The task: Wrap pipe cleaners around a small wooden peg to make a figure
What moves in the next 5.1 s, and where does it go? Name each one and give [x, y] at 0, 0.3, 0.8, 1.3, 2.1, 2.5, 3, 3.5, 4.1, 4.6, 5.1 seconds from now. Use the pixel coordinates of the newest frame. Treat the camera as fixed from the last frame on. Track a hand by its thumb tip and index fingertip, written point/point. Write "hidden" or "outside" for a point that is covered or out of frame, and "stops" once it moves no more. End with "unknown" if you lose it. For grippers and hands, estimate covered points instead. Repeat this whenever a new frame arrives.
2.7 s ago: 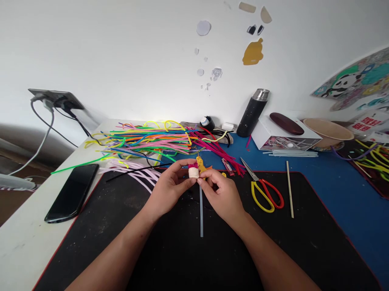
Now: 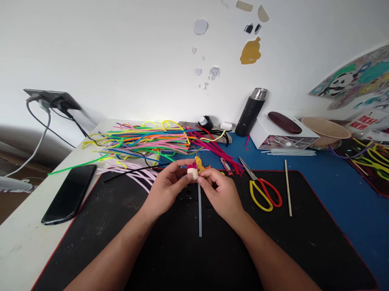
left hand: [196, 174]/[196, 162] [196, 174]/[196, 162] [196, 175]/[196, 163] [196, 176]/[195, 163] [198, 182]/[202, 170] [198, 181]/[201, 169] [199, 182]/[202, 169] [199, 183]/[202, 171] [200, 181]/[200, 166] stops

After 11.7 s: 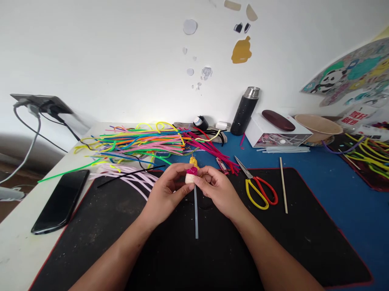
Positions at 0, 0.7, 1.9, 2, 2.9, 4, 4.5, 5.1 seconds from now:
left hand: [195, 184]/[195, 169] [192, 182]/[195, 167] [194, 189]/[194, 165] [196, 189]/[194, 168] [196, 186]/[193, 164] [197, 190]/[196, 163] [196, 187]/[193, 166] [197, 192]/[197, 166]

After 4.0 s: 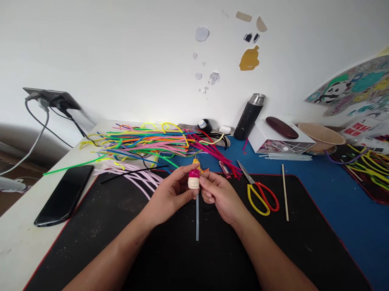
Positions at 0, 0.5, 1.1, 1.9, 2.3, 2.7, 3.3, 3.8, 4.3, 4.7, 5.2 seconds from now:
left hand: [200, 192]/[200, 165] [200, 188]/[198, 168] [201, 193]/[201, 168] [202, 193]/[202, 173] [202, 195]/[203, 171] [201, 191]/[202, 170] [205, 201]/[206, 171] [202, 197]/[203, 174] [199, 190]/[197, 170] stops

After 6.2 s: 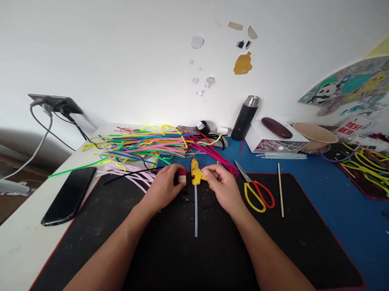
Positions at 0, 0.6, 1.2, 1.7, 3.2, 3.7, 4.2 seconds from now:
left hand: [182, 181]/[184, 172] [184, 181]/[185, 169] [184, 181]/[184, 168] [183, 182]/[183, 167] [181, 175]/[181, 164] [181, 192]/[185, 195] [183, 194]/[183, 198]
right hand: [204, 169]/[203, 173] [201, 171]/[200, 175] [200, 173]/[199, 178] [198, 176]/[196, 180] [199, 175]/[197, 179] [200, 175]/[198, 180] [214, 165]/[211, 168]

